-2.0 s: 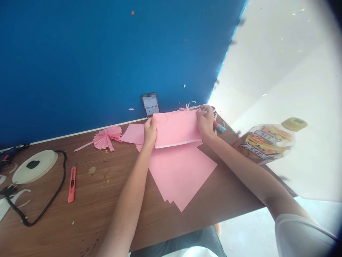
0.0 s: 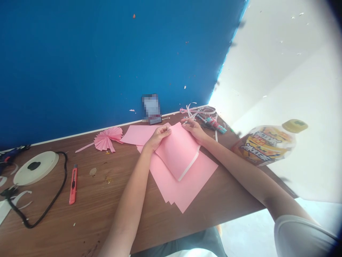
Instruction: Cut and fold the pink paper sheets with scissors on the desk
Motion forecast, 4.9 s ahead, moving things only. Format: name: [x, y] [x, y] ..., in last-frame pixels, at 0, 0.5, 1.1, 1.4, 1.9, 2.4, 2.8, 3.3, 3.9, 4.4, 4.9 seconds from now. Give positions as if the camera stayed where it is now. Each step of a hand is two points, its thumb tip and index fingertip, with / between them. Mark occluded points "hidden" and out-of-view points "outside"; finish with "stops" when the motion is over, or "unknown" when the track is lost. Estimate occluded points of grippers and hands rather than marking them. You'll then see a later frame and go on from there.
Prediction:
pink paper sheet with white tape edge: [178, 150] [173, 165] [173, 171] [172, 171] [174, 172] [173, 170] [173, 171] [172, 169] [171, 170] [171, 167] [171, 167]
left hand: [173, 131]/[169, 134] [171, 149]/[166, 149] [170, 152]/[168, 153] [170, 153]/[168, 153] [170, 152]/[170, 154] [171, 152]/[169, 154] [170, 153]/[170, 154] [169, 150]/[171, 151] [171, 150]/[168, 152] [169, 151]/[167, 151] [168, 151]/[167, 152]
right hand: [184, 125]/[183, 122] [176, 131]/[174, 132] [173, 151]/[176, 152] [173, 153]/[178, 152] [176, 151]/[178, 152] [176, 152]/[182, 149] [177, 151]/[180, 152] [179, 150]/[181, 152] [179, 150]/[175, 149] [182, 147]/[176, 146] [183, 145]/[173, 142]

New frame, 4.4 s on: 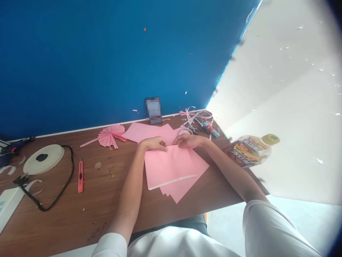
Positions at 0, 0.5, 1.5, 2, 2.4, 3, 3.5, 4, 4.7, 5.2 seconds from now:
pink paper sheet with white tape edge: [169, 165] [168, 165] [170, 159] [179, 158] [183, 164] [176, 165] [170, 157] [165, 151] [167, 151] [164, 147]
black-handled scissors: [193, 132] [193, 132] [193, 132] [193, 132] [193, 132] [193, 132] [193, 130] [185, 128] [179, 136] [179, 136]
left hand: [168, 151]/[166, 151] [167, 151]/[166, 151] [160, 149]/[157, 148] [167, 139]/[170, 141] [175, 141]/[178, 134] [166, 140]/[167, 134] [167, 139]/[163, 139] [160, 135]/[162, 133] [161, 130]/[159, 132] [152, 129]/[151, 131]
right hand: [179, 148]/[174, 147] [180, 146]/[172, 143] [180, 142]/[183, 143] [181, 134]/[180, 135] [179, 136]/[178, 139] [198, 133]/[195, 128] [197, 130]/[194, 127] [187, 131]/[184, 125] [176, 142]/[175, 136] [178, 140]/[177, 139]

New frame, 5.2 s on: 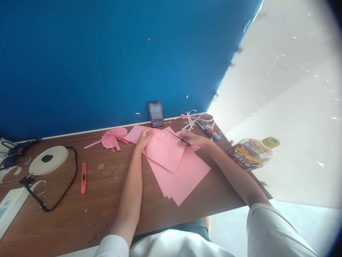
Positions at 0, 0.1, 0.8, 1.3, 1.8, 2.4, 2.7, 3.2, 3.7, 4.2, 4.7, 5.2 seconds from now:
pink paper sheet with white tape edge: [166, 149] [166, 150] [166, 150] [166, 151] [166, 148] [165, 149] [164, 150] [164, 151] [164, 151] [167, 153] [168, 152] [171, 154]
black-handled scissors: [181, 138] [183, 138] [184, 139] [184, 140] [192, 135] [188, 140] [184, 141] stops
left hand: [155, 132]/[153, 134] [156, 132]/[154, 134] [155, 134]/[153, 135] [155, 134]/[154, 135] [154, 132]/[153, 134] [155, 133]/[153, 134] [155, 133]/[151, 136] [154, 133]/[151, 136] [154, 133]/[151, 136] [159, 134]/[158, 135] [160, 133]/[160, 134] [164, 134]/[163, 135]
right hand: [180, 143]/[179, 142] [183, 144]/[180, 140] [185, 143]/[182, 139] [182, 143]/[180, 141] [189, 138]/[189, 139] [188, 144]/[187, 145] [184, 145]/[184, 145] [184, 147]/[183, 147] [183, 147]/[184, 147] [185, 145]/[186, 146] [186, 145]/[185, 146] [184, 145]/[184, 145]

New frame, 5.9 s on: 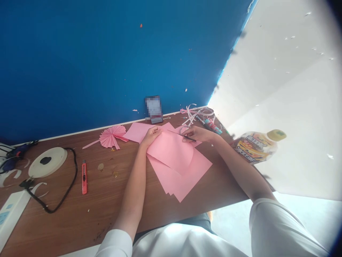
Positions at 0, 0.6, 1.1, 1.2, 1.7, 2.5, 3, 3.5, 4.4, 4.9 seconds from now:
black-handled scissors: [184, 136] [183, 137] [181, 136] [182, 137] [185, 134] [189, 124] [184, 134] [182, 133] [180, 135] [181, 136]
right hand: [184, 141]/[186, 142] [185, 142]/[184, 142] [182, 141]/[178, 140] [181, 141]/[178, 140] [185, 137]/[181, 136] [191, 128]/[190, 120] [188, 140]/[187, 139] [185, 140]/[182, 136] [181, 141]/[178, 139] [183, 141]/[182, 142]

